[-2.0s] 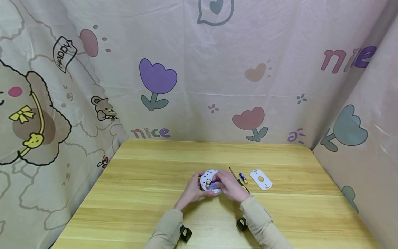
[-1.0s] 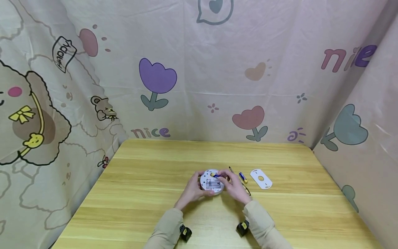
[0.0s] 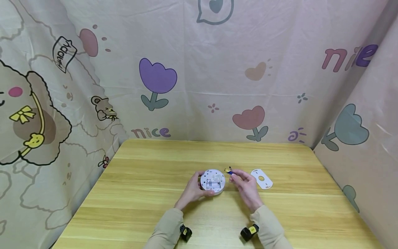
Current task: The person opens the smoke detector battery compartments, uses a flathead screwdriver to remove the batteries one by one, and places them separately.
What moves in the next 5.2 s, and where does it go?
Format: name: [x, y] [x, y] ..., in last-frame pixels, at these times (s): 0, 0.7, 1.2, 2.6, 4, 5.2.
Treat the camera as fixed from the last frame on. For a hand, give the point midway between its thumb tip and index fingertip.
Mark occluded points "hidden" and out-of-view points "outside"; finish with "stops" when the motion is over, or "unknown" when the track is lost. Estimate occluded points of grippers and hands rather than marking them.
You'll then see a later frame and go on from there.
blue and yellow battery: [229, 172] [240, 170] [247, 170] [248, 177] stops
right hand: [229, 175] [242, 173] [248, 174] [247, 180] [247, 180] [264, 173]

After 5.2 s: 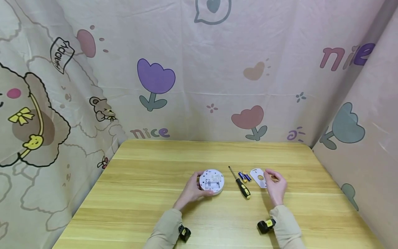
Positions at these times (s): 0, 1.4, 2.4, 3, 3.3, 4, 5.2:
right hand: [263, 173] [268, 177] [262, 182] stops

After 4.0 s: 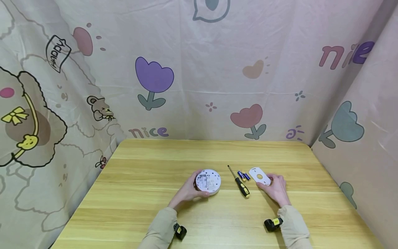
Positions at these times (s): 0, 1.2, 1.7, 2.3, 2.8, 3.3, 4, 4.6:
white mounting plate: [260, 176] [261, 177] [262, 176] [259, 175] [255, 172] [247, 171] [235, 174] [224, 175]
right hand: [261, 182] [261, 182] [262, 181] [260, 180] [256, 178] [249, 177] [236, 178] [225, 179]

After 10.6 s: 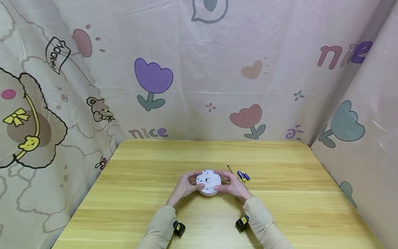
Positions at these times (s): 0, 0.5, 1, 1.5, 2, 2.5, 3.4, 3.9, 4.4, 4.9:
right hand: [211, 182] [211, 184] [210, 185] [210, 185] [210, 184] [211, 183] [215, 182] [216, 181] [216, 175] [216, 177]

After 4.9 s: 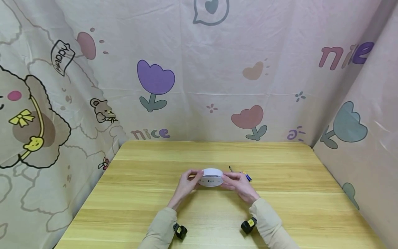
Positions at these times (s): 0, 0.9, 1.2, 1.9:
round white smoke detector: [211, 177] [212, 180] [212, 183] [211, 187]
left hand: [198, 175] [202, 181] [202, 184] [201, 188]
right hand: [217, 178] [219, 181] [218, 184] [216, 188]

